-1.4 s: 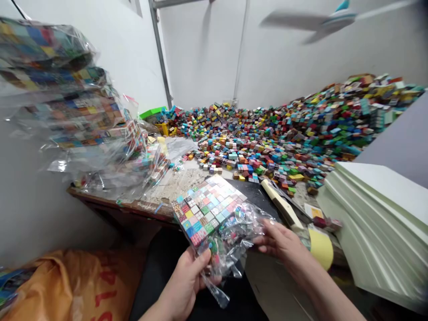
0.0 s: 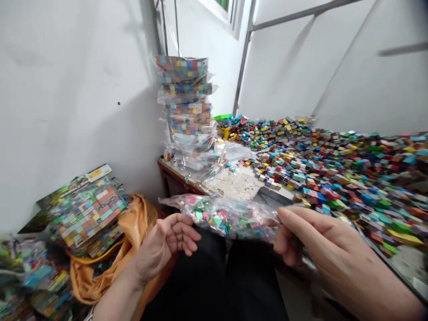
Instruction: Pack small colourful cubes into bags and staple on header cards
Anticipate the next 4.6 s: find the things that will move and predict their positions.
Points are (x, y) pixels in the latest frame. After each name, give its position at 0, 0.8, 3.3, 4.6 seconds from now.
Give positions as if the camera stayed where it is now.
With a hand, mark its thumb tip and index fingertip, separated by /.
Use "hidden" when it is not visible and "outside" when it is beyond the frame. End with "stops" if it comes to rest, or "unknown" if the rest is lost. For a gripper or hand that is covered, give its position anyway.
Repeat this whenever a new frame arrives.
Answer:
clear bag of colourful cubes: (224, 217) (268, 267) (259, 240) (259, 240)
green Module World header card: hidden hidden (396, 216) (256, 233)
left hand: (165, 219)/(191, 225) (230, 251)/(235, 237) (247, 196)/(242, 182) (256, 215)/(258, 206)

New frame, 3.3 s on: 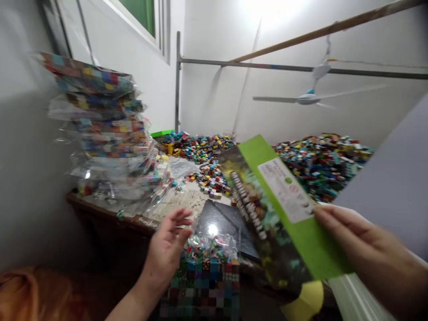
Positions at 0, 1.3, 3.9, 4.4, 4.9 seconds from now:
clear bag of colourful cubes: (204, 278) (204, 278) (197, 271) (198, 284) (197, 284)
green Module World header card: (281, 214) (199, 272) (226, 211) (207, 238) (206, 241)
left hand: (188, 227)/(183, 210) (196, 252)/(201, 234) (173, 232)/(176, 236) (170, 234)/(174, 230) (176, 240)/(167, 219)
right hand: (297, 222)/(284, 222) (210, 239)/(204, 220) (235, 206)/(235, 209) (218, 230)/(217, 230) (216, 233)/(216, 232)

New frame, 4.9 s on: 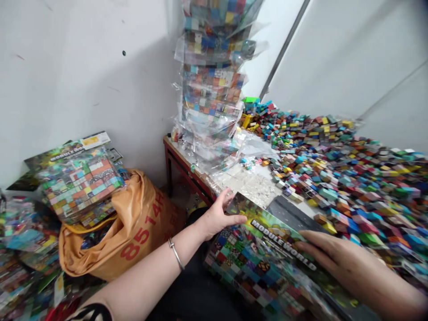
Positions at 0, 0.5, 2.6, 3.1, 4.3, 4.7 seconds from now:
clear bag of colourful cubes: (257, 276) (258, 271) hidden (285, 251) (307, 228) (303, 229)
green Module World header card: (282, 244) (280, 236) hidden (415, 278) (334, 287) (340, 289)
left hand: (246, 220)/(236, 192) (248, 214)/(242, 206) unknown
right hand: (300, 246)/(296, 242) (292, 248)/(303, 248) unknown

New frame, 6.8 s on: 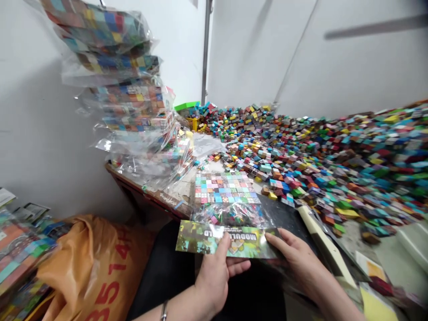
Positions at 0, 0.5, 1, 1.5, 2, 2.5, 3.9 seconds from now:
green Module World header card: (227, 241) (227, 243) (229, 241) (233, 237) (235, 236) (233, 239) (227, 236)
left hand: (227, 233)/(228, 229) (238, 239)/(241, 241) (242, 236)/(243, 236) (198, 231)/(199, 227) (203, 229)/(204, 229) (232, 244)/(233, 237) (245, 233)/(239, 229)
right hand: (264, 232)/(266, 235) (267, 227)/(269, 236) (274, 228)/(267, 234) (272, 225)/(269, 230) (267, 223)/(271, 229) (265, 224)/(267, 227) (264, 217)/(265, 226)

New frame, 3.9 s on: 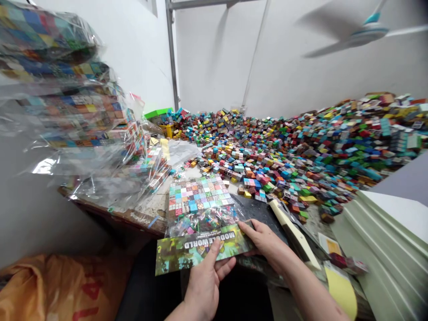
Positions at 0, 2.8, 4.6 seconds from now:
long cream stapler: (294, 232) (266, 280) (255, 259)
left hand: (221, 240)/(217, 237) (216, 238)/(216, 235) (214, 235)/(216, 234)
right hand: (238, 220)/(240, 229) (261, 268)/(254, 274) (244, 256)/(252, 283)

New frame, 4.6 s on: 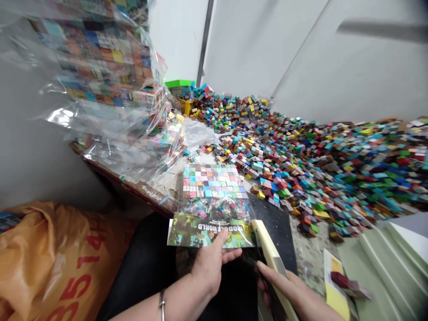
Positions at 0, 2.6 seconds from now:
left hand: (227, 229)/(226, 227) (186, 224)/(184, 221)

